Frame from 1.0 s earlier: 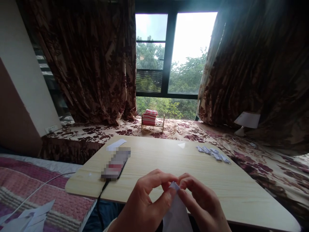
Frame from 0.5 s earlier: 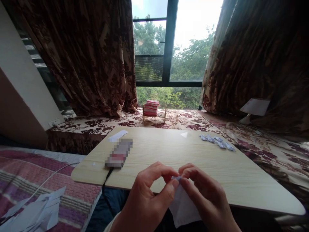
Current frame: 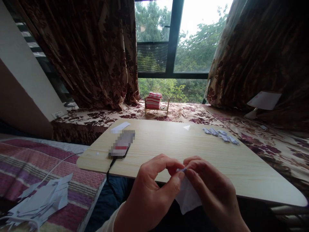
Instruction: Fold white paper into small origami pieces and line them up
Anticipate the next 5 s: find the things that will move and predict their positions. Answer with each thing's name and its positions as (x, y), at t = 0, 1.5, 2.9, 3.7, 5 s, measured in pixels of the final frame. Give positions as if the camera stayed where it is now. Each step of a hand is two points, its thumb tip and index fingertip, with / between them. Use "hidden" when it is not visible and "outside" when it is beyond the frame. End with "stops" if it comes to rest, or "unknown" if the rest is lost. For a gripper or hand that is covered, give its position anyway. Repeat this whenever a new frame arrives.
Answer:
white origami paper: (188, 194) (179, 185) (169, 184) (175, 193) (175, 172)
left hand: (181, 174)/(186, 174) (178, 177)/(183, 185) (177, 181)/(182, 182) (175, 174)/(181, 183) (163, 155)/(159, 159)
right hand: (186, 173)/(187, 177) (184, 177)/(185, 180) (188, 180)/(187, 182) (184, 175)/(183, 178) (195, 164)/(194, 169)

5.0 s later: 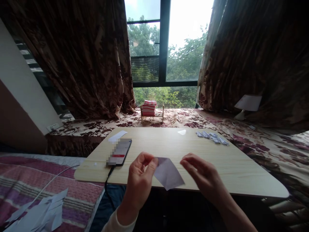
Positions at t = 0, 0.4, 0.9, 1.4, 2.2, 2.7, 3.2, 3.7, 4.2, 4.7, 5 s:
white origami paper: (168, 173) (170, 163) (160, 153) (163, 158) (171, 166) (169, 166) (167, 167) stops
left hand: (156, 158)/(154, 162) (165, 163)/(162, 168) (163, 164)/(163, 171) (165, 170)/(164, 175) (169, 169)/(168, 170) (165, 166)/(165, 168) (162, 164)/(161, 170) (166, 172)/(167, 172) (165, 173)/(167, 173) (160, 168)/(160, 164) (165, 170)/(163, 168)
right hand: (185, 164)/(184, 170) (174, 160)/(173, 164) (164, 162)/(165, 170) (164, 165)/(165, 172) (171, 162)/(168, 164) (173, 158)/(173, 161) (170, 165)/(172, 168) (171, 166)/(171, 169) (171, 169)/(171, 170) (172, 168)/(172, 172) (173, 168)/(173, 172)

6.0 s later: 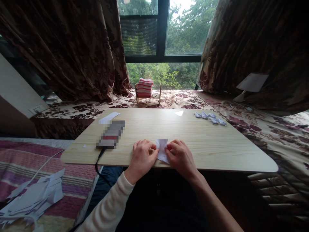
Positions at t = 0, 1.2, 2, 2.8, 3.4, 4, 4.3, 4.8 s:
white origami paper: (162, 150) (165, 155) (164, 157) (162, 157) (161, 153) (158, 152) (160, 153) (161, 153)
left hand: (157, 150)/(157, 152) (160, 153)/(162, 153) (159, 156)/(161, 158) (156, 156)/(157, 158) (155, 152)/(156, 155) (152, 150)/(152, 149) (155, 151)/(156, 154) (155, 155)/(159, 155)
right hand: (167, 149)/(166, 152) (167, 152)/(165, 156) (163, 152)/(167, 158) (162, 152)/(158, 147) (165, 153)/(162, 154) (164, 154)/(162, 157) stops

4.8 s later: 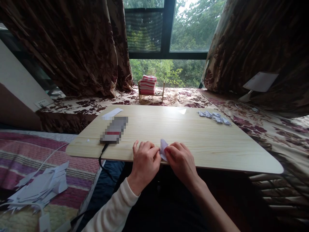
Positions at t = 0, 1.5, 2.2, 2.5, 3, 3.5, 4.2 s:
left hand: (157, 152)/(161, 152) (159, 157)/(161, 153) (160, 156)/(159, 155) (155, 160)/(160, 155) (162, 154)/(161, 156) (163, 151)/(162, 155) (165, 149)/(163, 151)
right hand: (166, 151)/(165, 154) (168, 154)/(160, 152) (169, 155)/(160, 152) (169, 155)/(160, 152) (172, 154)/(160, 153) (176, 159)/(162, 154) (176, 155)/(165, 151)

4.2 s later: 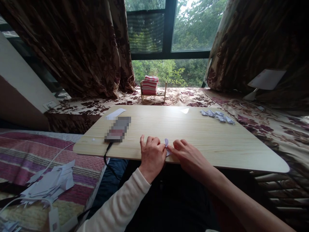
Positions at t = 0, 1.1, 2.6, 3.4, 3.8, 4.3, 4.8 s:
left hand: (167, 146)/(166, 149) (162, 148)/(165, 147) (160, 150)/(164, 151) (161, 151)/(164, 151) (161, 151)/(165, 151) (161, 151)/(164, 151) (163, 155)/(169, 151)
right hand: (178, 152)/(168, 148) (180, 152)/(168, 150) (173, 150)/(169, 153) (167, 147)/(169, 153) (173, 151)/(167, 153) (176, 154)/(164, 151) (177, 153)/(164, 150)

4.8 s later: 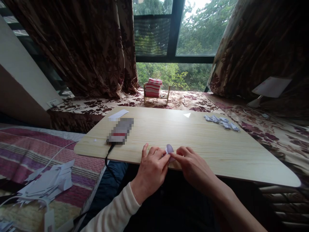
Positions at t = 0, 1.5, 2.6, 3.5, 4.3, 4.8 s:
left hand: (167, 161)/(173, 158) (168, 164)/(173, 155) (169, 163)/(172, 154) (169, 164)/(172, 154) (165, 166)/(169, 157) (163, 150)/(165, 153)
right hand: (182, 160)/(167, 155) (175, 151)/(166, 146) (171, 153)/(167, 155) (173, 156)/(168, 155) (176, 157)/(166, 152) (177, 158)/(166, 151)

